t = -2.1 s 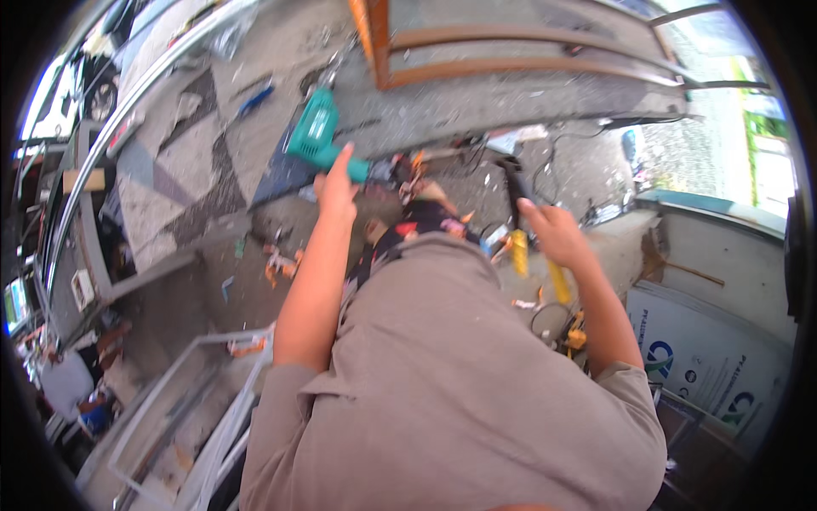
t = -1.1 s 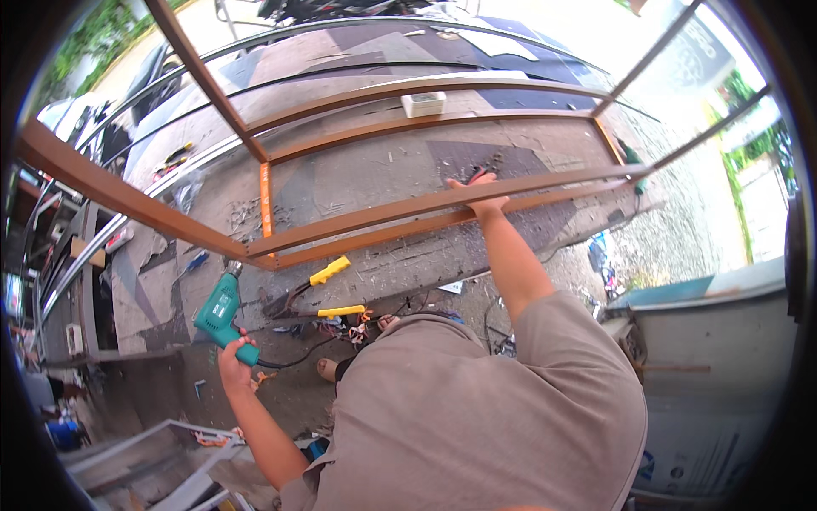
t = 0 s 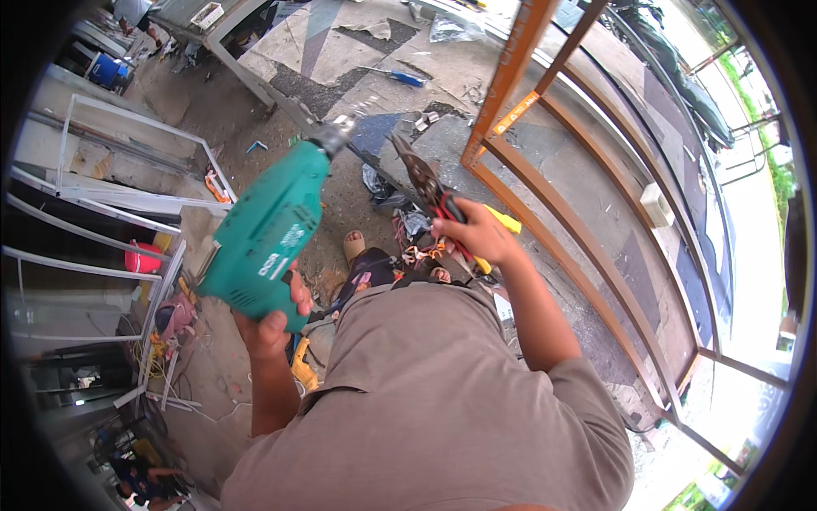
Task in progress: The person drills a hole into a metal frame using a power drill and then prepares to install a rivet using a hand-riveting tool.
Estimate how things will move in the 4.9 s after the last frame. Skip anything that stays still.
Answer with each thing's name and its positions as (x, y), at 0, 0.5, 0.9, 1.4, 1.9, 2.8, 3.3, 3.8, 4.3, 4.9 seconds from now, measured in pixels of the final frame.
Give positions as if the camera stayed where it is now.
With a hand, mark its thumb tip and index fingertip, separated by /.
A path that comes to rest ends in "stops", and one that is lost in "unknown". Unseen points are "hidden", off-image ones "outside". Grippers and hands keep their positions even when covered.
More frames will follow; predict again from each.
teal power drill: (268, 233) (226, 141) (248, 94) (244, 104) (234, 108) (222, 116) (228, 175) (222, 182) (226, 184) (231, 189)
red-handled tin snips: (430, 189) (346, 84) stops
yellow and black pliers: outside outside outside (464, 5) outside (344, 170) (333, 217) (337, 213) (348, 217) (341, 225)
left hand: (281, 315)/(279, 252) (218, 179)/(224, 160) (231, 120)/(245, 112) (236, 112)/(240, 122) (224, 124)/(232, 125) (206, 164)/(222, 140) (187, 225)/(218, 186) (182, 236)/(213, 195) (190, 236)/(223, 195) (194, 236)/(230, 203)
right hand: (434, 224)/(439, 228) (353, 105)/(365, 79) (440, 7)/outside (486, 20)/(482, 7) (474, 9)/(491, 9) (305, 167)/(319, 164) (296, 236)/(319, 224) (301, 239)/(325, 221) (311, 233)/(336, 211) (295, 273)/(313, 247)

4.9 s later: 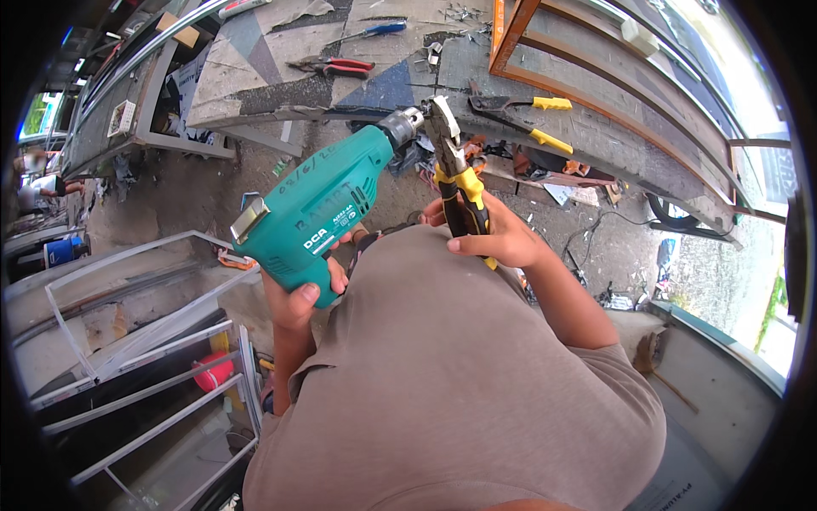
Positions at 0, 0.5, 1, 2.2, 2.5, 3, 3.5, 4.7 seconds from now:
teal power drill: (317, 207) (305, 191) (295, 194) (281, 218) (276, 216) (277, 212) (282, 212) hidden
yellow and black pliers: (456, 172) (452, 152) (444, 148) (417, 150) (414, 156) (408, 154) (409, 147) (417, 136)
left hand: (311, 287)/(320, 227) (308, 272)/(311, 216) (297, 280)/(310, 229) (283, 316)/(295, 237) (283, 305)/(292, 242) (273, 296)/(304, 249) (289, 299)/(309, 245) unknown
right hand: (452, 243)/(442, 211) (440, 204)/(433, 178) (431, 186)/(424, 172) (417, 194)/(413, 162) (414, 193)/(410, 183) (399, 195)/(403, 145) (395, 194)/(401, 143) (419, 181)/(416, 125)

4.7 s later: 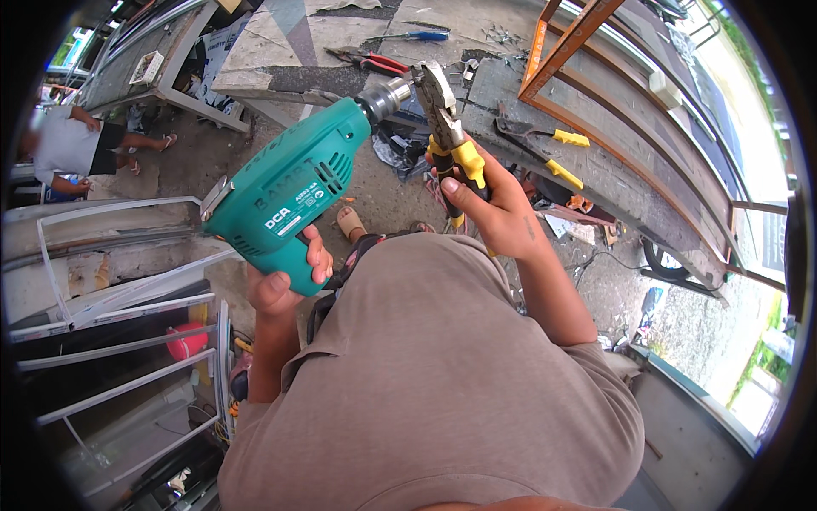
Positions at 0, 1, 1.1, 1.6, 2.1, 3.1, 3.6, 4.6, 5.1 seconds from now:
teal power drill: hidden (281, 203) (283, 200) (321, 202) (305, 198) (300, 209) (311, 205) (303, 211) (295, 188)
yellow and black pliers: (452, 143) (441, 166) (439, 161) (436, 163) (453, 171) (448, 176) (449, 176) (437, 180) (437, 151)
right hand: (444, 185)/(449, 133) (439, 206)/(437, 157) (438, 206)/(435, 155) (430, 201)/(434, 150) (452, 210)/(454, 156) (443, 212)/(446, 162) (440, 215)/(449, 163) (416, 227)/(419, 204) (414, 185)/(419, 172)

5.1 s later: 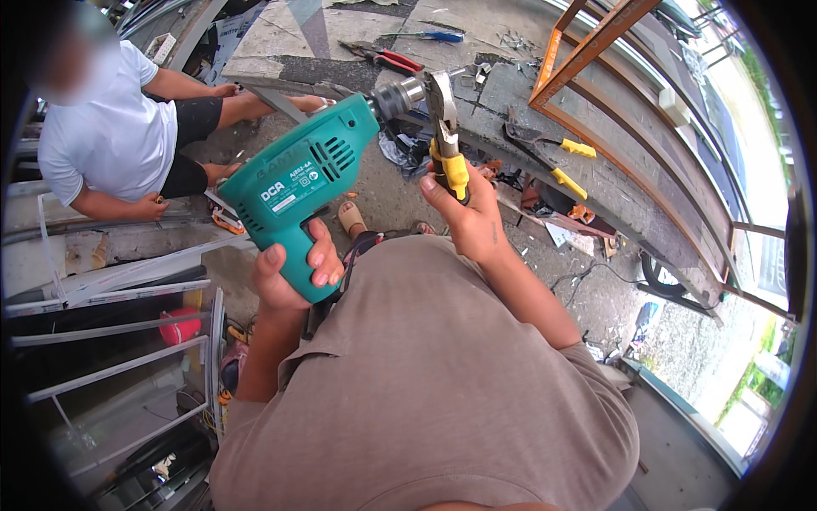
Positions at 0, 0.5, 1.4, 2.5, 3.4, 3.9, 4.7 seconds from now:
teal power drill: (303, 176) (287, 187) (289, 182) (293, 178) (300, 184) (302, 178) (307, 180)
yellow and black pliers: (447, 151) (522, 134) (439, 160) (465, 154) (452, 171) (462, 164) (469, 162)
left hand: (262, 250)/(317, 226) (281, 267)/(305, 222) (268, 281)/(307, 217) (261, 276)/(315, 218) (284, 269)/(317, 236) (277, 265)/(319, 227) (294, 270)/(324, 230)
right hand: (421, 182)/(428, 170) (502, 128)/(489, 126) (426, 196)/(421, 178) (447, 192)/(447, 143) (432, 201)/(444, 157) (441, 202)/(447, 149) (447, 191)/(460, 147)

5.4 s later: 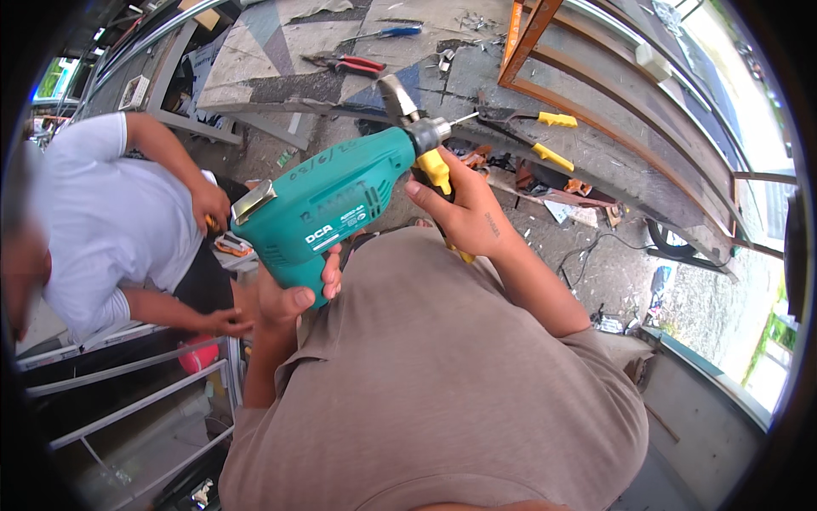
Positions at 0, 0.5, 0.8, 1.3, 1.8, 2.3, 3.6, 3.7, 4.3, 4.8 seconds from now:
teal power drill: (329, 204) (290, 176) (311, 175) (313, 135) (233, 120) (285, 27) (606, 237) (609, 235) (616, 227) (618, 231)
yellow and black pliers: (428, 156) (462, 164) (460, 161) (468, 143) (444, 88) (449, 25) stops
left hand: (300, 298)/(324, 232) (268, 267)/(312, 210) (290, 268)/(327, 213) (277, 215)/(324, 179) (212, 175)/(253, 139) (269, 81)/(302, 44) outside outside outside outside
right hand: (411, 189)/(417, 142) (454, 198)/(454, 145) (448, 192)/(448, 145) (452, 159)/(468, 122) (423, 94)/(445, 72) (324, 41)/(378, 11) (614, 283)/(613, 249) (616, 281)/(614, 253) (622, 267)/(619, 244) (618, 271)/(620, 248)

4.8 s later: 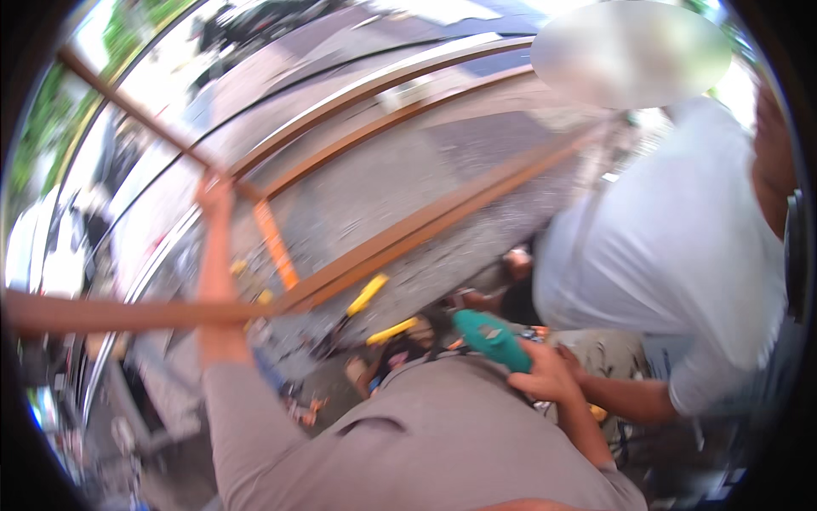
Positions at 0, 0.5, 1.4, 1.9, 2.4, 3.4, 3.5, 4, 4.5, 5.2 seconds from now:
teal power drill: (492, 339) (511, 354) (271, 481) (290, 471) (338, 450) (348, 411) (347, 412) (343, 418) (334, 422) (349, 430)
left hand: (224, 170)/(215, 168) (196, 358)/(202, 351) (187, 456)/(204, 445) (203, 458)/(221, 445) (232, 443)/(261, 445) (241, 399)/(280, 409) (239, 396)/(277, 408) (245, 406)/(278, 414) (245, 412)/(269, 417) (259, 410)/(278, 422)
right hand: (515, 377)/(506, 346) (543, 396)/(527, 355) (333, 508)/(310, 486) (351, 485)/(324, 469) (381, 459)/(359, 439) (399, 418)/(378, 404) (398, 420)/(376, 405) (390, 425)/(365, 412) (385, 428)/(359, 416) (401, 431)/(370, 416)

